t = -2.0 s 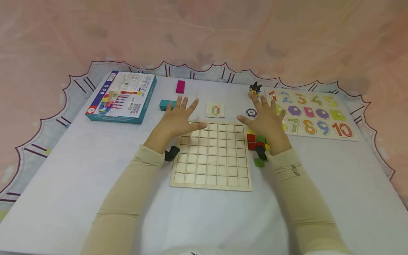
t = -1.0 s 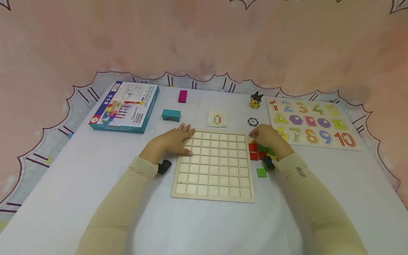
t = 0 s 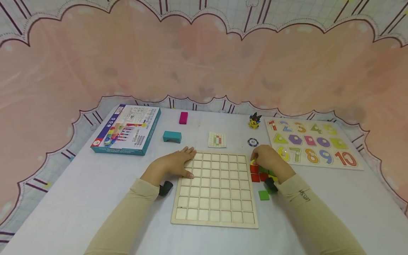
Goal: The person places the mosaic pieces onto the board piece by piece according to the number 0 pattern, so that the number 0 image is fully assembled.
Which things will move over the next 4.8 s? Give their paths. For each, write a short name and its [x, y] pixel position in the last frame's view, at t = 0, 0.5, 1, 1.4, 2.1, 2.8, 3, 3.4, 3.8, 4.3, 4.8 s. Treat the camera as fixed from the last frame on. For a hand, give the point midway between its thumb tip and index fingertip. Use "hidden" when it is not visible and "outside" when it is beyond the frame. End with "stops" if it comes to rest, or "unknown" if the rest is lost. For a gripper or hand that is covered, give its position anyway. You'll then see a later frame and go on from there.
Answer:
yellow quarter-circle tile: [253, 162] [249, 158] [232, 155] [216, 158] [207, 163] stops
right hand: [248, 161] [246, 154] [228, 152] [212, 156] [201, 162] [204, 160] [209, 157] [224, 154] [246, 151] [257, 154] [263, 159]

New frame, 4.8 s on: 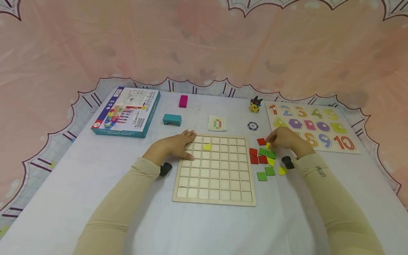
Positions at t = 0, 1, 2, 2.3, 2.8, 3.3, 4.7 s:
yellow quarter-circle tile: [268, 147] [267, 146] [240, 143] [229, 144] [224, 147] stops
right hand: [263, 144] [261, 144] [233, 140] [223, 141] [217, 144] [217, 146] [254, 140]

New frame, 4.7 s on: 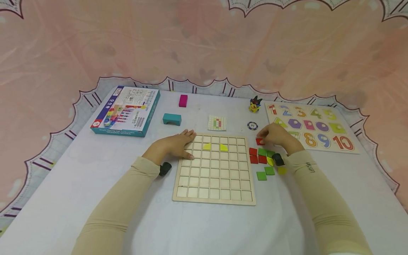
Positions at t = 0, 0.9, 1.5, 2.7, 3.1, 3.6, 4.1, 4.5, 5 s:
red square tile: [260, 142] [258, 143] [245, 138] [216, 144] stops
right hand: [254, 139] [253, 141] [241, 135] [211, 142] [211, 143] [210, 145] [223, 142] [243, 145] [245, 150]

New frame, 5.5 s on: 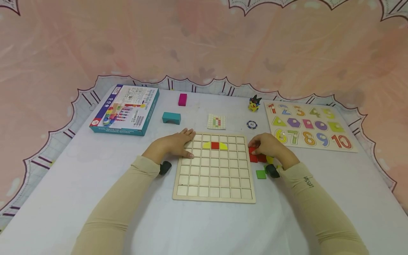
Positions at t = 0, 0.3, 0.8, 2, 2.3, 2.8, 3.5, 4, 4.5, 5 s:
red square tile: [252, 150] [253, 151] [248, 149] [224, 154] stops
right hand: [246, 150] [247, 150] [243, 146] [219, 152] [219, 152] [225, 151] [244, 153] [248, 158] stops

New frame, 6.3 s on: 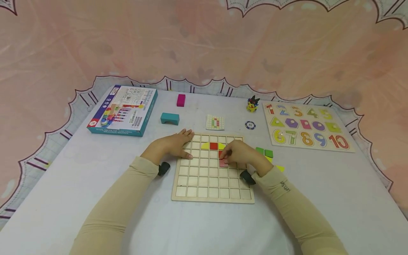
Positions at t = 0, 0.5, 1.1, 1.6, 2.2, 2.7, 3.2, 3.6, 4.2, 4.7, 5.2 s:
red square tile: [260, 159] [260, 159] [260, 159] [260, 159] [260, 159] [259, 160] [260, 161] [258, 162] [240, 163] [225, 171] [223, 172]
right hand: [218, 161] [219, 158] [239, 153] [255, 155] [254, 158] [254, 160] [254, 159] [254, 158] [235, 159] [220, 167] [219, 169]

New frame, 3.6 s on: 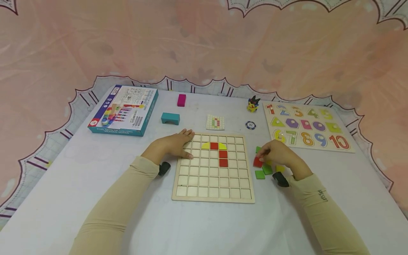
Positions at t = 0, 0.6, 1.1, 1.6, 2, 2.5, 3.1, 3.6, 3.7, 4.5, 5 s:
red square tile: [258, 162] [241, 163] [226, 171] stops
yellow quarter-circle tile: [280, 169] [280, 169] [280, 169] [280, 169] [280, 169] [280, 169] [280, 169] [279, 169] [279, 170] [270, 164] [250, 165]
right hand: [255, 158] [236, 159] [221, 167] [219, 169] [224, 165] [249, 155] [270, 166] [272, 170] [272, 171] [266, 161] [246, 162]

